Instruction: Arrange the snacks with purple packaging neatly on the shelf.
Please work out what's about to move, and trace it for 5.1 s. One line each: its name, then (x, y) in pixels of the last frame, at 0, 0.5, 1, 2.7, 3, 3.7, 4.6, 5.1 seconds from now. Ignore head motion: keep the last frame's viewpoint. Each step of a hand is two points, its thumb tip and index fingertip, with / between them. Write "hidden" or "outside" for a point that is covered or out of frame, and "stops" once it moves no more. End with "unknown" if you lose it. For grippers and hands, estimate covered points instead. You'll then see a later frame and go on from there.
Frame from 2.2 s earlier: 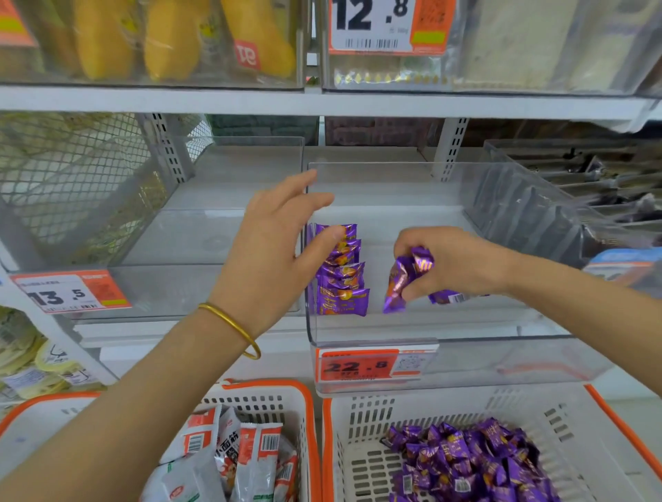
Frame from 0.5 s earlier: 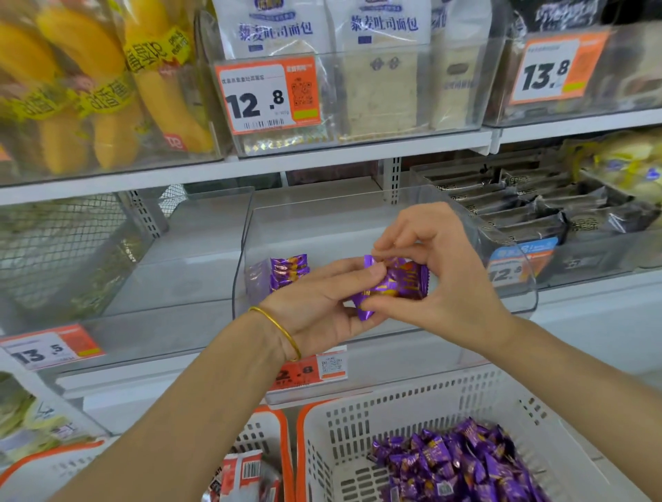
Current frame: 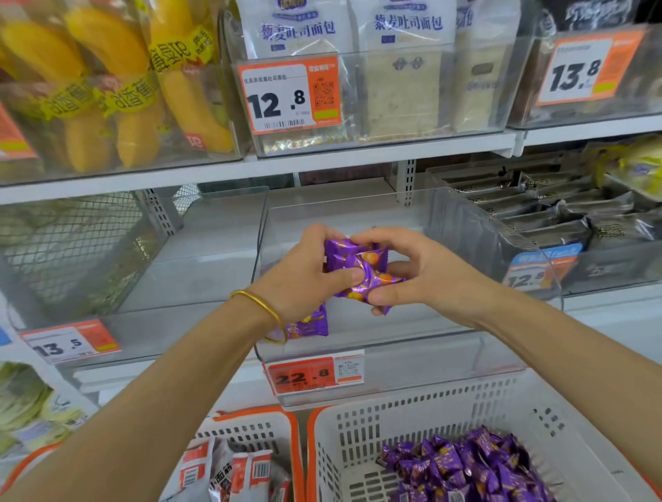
bunch of purple snack packets: (360, 273) (317, 328) (311, 335) (304, 342) (302, 343) (303, 337) (306, 326) (306, 326)
left hand: (358, 272)/(348, 243) (278, 286)/(276, 255) (270, 289)/(270, 263) (269, 290)/(270, 266) (269, 289)/(270, 266) (269, 288)/(269, 265) (240, 285)/(240, 259) outside
right hand: (368, 304)/(352, 243) (333, 342)/(312, 315) (319, 349)/(318, 320) (319, 344)/(311, 344) (323, 342)/(319, 344) (298, 357)/(317, 314) (302, 305)/(338, 283) outside/(389, 477)

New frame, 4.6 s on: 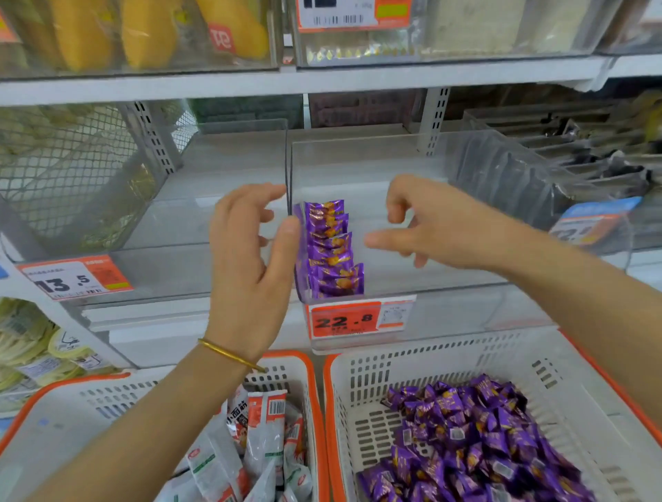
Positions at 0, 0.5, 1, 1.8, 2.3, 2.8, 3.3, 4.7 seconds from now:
bunch of purple snack packets: hidden hidden hidden (424, 425) (414, 419) (409, 431) (425, 417) (376, 218)
left hand: (293, 217)/(289, 188) (366, 450)/(384, 447) (371, 451)/(387, 447) (406, 434)/(402, 421) (398, 412)/(401, 400) (397, 399)/(402, 410) (417, 394)/(423, 392) (317, 216)/(308, 172)
right hand: (355, 247)/(396, 225) (407, 463)/(397, 421) (412, 490)/(400, 453) (460, 425)/(429, 397) (443, 416)/(436, 407) (447, 443)/(439, 435) (445, 417)/(443, 398) (382, 230)/(380, 214)

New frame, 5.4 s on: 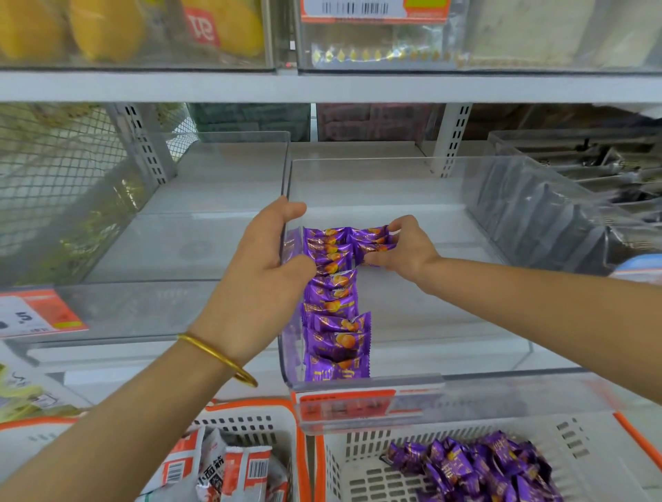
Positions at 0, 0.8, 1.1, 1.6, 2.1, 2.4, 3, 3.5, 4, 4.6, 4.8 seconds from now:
bunch of purple snack packets: hidden hidden hidden hidden outside outside outside outside outside (524, 368) (448, 255)
left hand: (317, 256)/(311, 198) (296, 229)/(291, 188) outside outside outside outside/(405, 500) outside (410, 489)/outside outside/(445, 490) (520, 413)/(479, 310) (422, 280)/(390, 206)
right hand: (364, 254)/(388, 229) (399, 230)/(421, 206) outside outside outside outside outside outside outside (587, 445)/(491, 306) (456, 268)/(447, 225)

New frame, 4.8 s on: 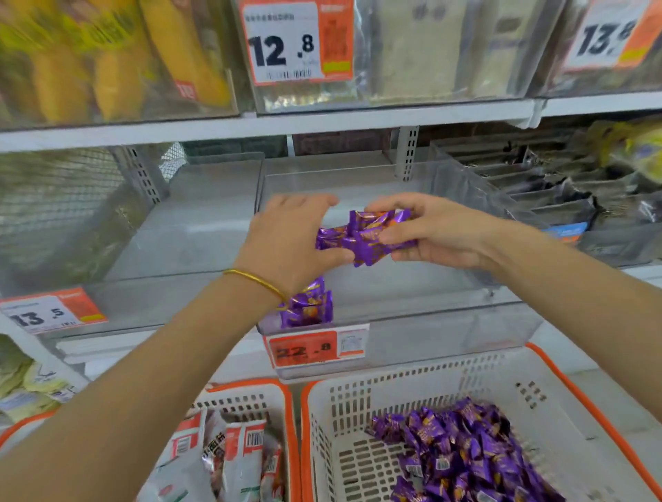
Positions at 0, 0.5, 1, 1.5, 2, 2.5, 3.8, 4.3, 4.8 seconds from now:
bunch of purple snack packets: (370, 236) (355, 260) (344, 262) (343, 264) (343, 261) (340, 265) (338, 263) stops
left hand: (353, 255)/(332, 205) (276, 270)/(281, 229) (273, 272)/(280, 230) (277, 266)/(282, 230) stops
right hand: (376, 245)/(368, 215) (351, 268)/(347, 243) (333, 268)/(343, 244) (336, 273)/(351, 237) (333, 266)/(352, 239) (337, 275)/(350, 238) (349, 257)/(358, 246) (378, 468)/(371, 469) outside

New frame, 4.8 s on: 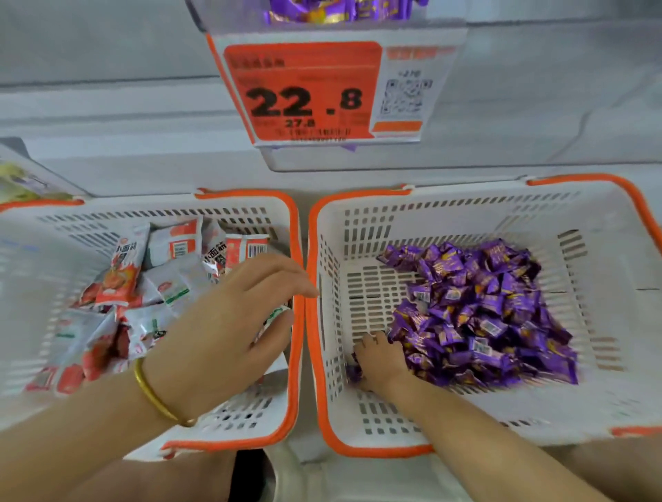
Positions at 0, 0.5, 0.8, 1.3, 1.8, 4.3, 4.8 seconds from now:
bunch of purple snack packets: (356, 371) (386, 313) (399, 272) (427, 282) (464, 54) (308, 52) (303, 30)
left hand: (297, 299)/(321, 271) (347, 314)/(350, 271) (371, 274)/(369, 270) (390, 240)/(420, 242) (469, 154)/outside unknown
right hand: (359, 372)/(361, 342) (390, 318)/(389, 317) (428, 293)/(407, 274) (463, 285)/(484, 271) unknown

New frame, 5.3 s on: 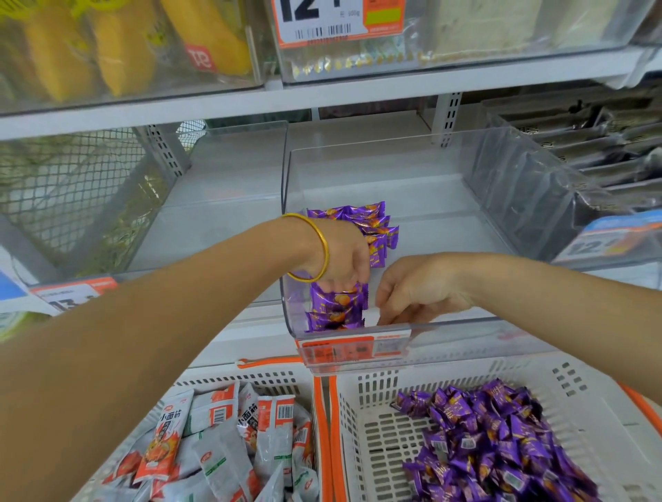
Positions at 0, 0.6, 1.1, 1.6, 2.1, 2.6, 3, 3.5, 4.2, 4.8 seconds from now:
bunch of purple snack packets: hidden hidden (406, 405) (417, 421) (417, 454) (409, 442) (409, 450) (414, 457) (448, 449) (486, 388)
left hand: (345, 275)/(363, 282) (397, 464)/(406, 463) (395, 454)/(406, 452) (394, 430)/(396, 444) (408, 451)/(410, 447) (407, 451)/(394, 436) (411, 462)/(400, 439) (413, 476)/(402, 439) (386, 454)/(404, 420) (477, 410)/(456, 355)
right hand: (388, 319)/(384, 313) (439, 438)/(431, 404) (395, 415)/(416, 402) (411, 412)/(414, 401) (414, 458)/(418, 440) (450, 442)/(437, 423) (464, 444)/(468, 433) (431, 432)/(426, 441) (514, 500)/(458, 449) (536, 445)/(488, 364)

